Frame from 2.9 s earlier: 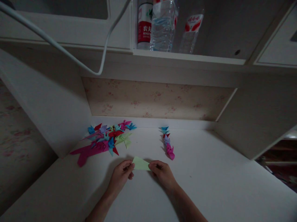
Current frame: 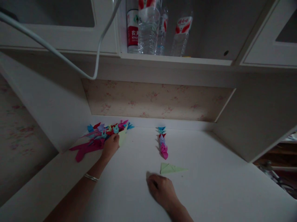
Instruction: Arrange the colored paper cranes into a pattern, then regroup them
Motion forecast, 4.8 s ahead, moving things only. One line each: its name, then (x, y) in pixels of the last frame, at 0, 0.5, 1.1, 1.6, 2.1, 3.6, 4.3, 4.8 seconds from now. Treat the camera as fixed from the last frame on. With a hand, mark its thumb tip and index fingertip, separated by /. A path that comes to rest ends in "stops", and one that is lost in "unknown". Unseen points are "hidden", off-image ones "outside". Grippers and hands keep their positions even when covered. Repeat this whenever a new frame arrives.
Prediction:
green paper pinwheel: (122, 136) (127, 155) (135, 156) (128, 167) (142, 182) (163, 200) stops
left hand: (119, 136)/(120, 138) (115, 154)/(115, 157) (117, 154)/(119, 154) (125, 165)/(129, 162) (139, 179)/(142, 175) (140, 171)/(142, 175) (127, 163)/(121, 170) (128, 160)/(123, 168)
right hand: (151, 180)/(150, 186) (138, 163)/(135, 162) (139, 163)/(139, 167) (134, 171)/(134, 161) (181, 171)/(179, 170) (194, 177)/(192, 176) (135, 143)/(134, 144) (126, 126)/(127, 126)

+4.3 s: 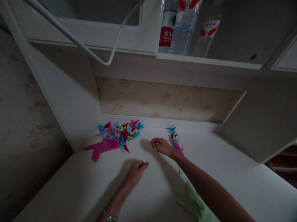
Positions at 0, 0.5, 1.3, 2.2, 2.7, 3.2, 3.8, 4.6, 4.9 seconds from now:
large blue paper crane: (139, 126) (139, 126) (153, 131) (174, 167) (169, 164) (169, 165) (170, 169) (171, 168) (188, 148)
left hand: (148, 163)/(142, 170) (148, 160)/(144, 167) (148, 160)/(145, 167) (173, 174)/(170, 166) (169, 171)/(167, 171) (169, 171)/(168, 171) (170, 171)/(170, 172) (170, 174)/(170, 175) (170, 172)/(167, 168)
right hand: (152, 143)/(151, 144) (138, 125)/(139, 125) (155, 129)/(155, 127) (180, 163)/(178, 158) (175, 168)/(173, 164) (174, 167)/(169, 167) (174, 169)/(170, 173) (175, 167)/(172, 170) (192, 151)/(190, 153)

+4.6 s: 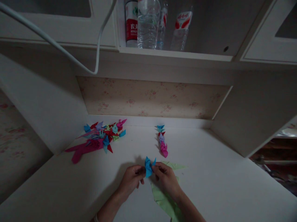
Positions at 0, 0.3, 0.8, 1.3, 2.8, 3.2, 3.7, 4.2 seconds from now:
large blue paper crane: (149, 166) (166, 146) (172, 140) (168, 141) stops
left hand: (147, 173)/(148, 174) (147, 170)/(146, 167) (146, 169)/(146, 171) (146, 168)/(146, 170) (146, 169)/(146, 171) (145, 169)/(146, 171) (140, 166)/(140, 167) (135, 159)/(137, 159)
right hand: (152, 166)/(150, 169) (170, 148)/(168, 151) (174, 139)/(174, 141) (171, 141)/(170, 142) (177, 143)/(173, 139) (185, 136)/(184, 135) (129, 148)/(128, 147) unknown

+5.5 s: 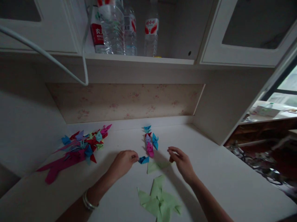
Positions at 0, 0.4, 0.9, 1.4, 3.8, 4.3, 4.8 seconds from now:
small blue paper crane: (143, 160) (150, 127) (156, 125) (157, 126) (153, 127) stops
small magenta paper crane: hidden hidden hidden hidden (81, 159) (121, 165) (122, 171)
left hand: (138, 157)/(139, 160) (146, 128)/(148, 129) (154, 125)/(153, 124) (156, 126)/(154, 124) unknown
right hand: (170, 152)/(167, 150) (186, 155)/(184, 155) (183, 154)/(181, 155) (183, 155)/(180, 155) (76, 168)/(85, 159) (121, 167)/(122, 168) (124, 172)/(128, 172)

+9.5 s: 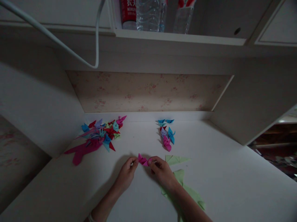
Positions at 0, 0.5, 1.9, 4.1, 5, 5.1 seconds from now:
small magenta paper crane: (143, 160) (144, 160) (174, 120) (170, 125) stops
right hand: (149, 160)/(148, 164) (149, 160)/(148, 162) (178, 120)/(177, 121) (197, 155)/(195, 159) (194, 153)/(192, 158) (194, 153)/(192, 158)

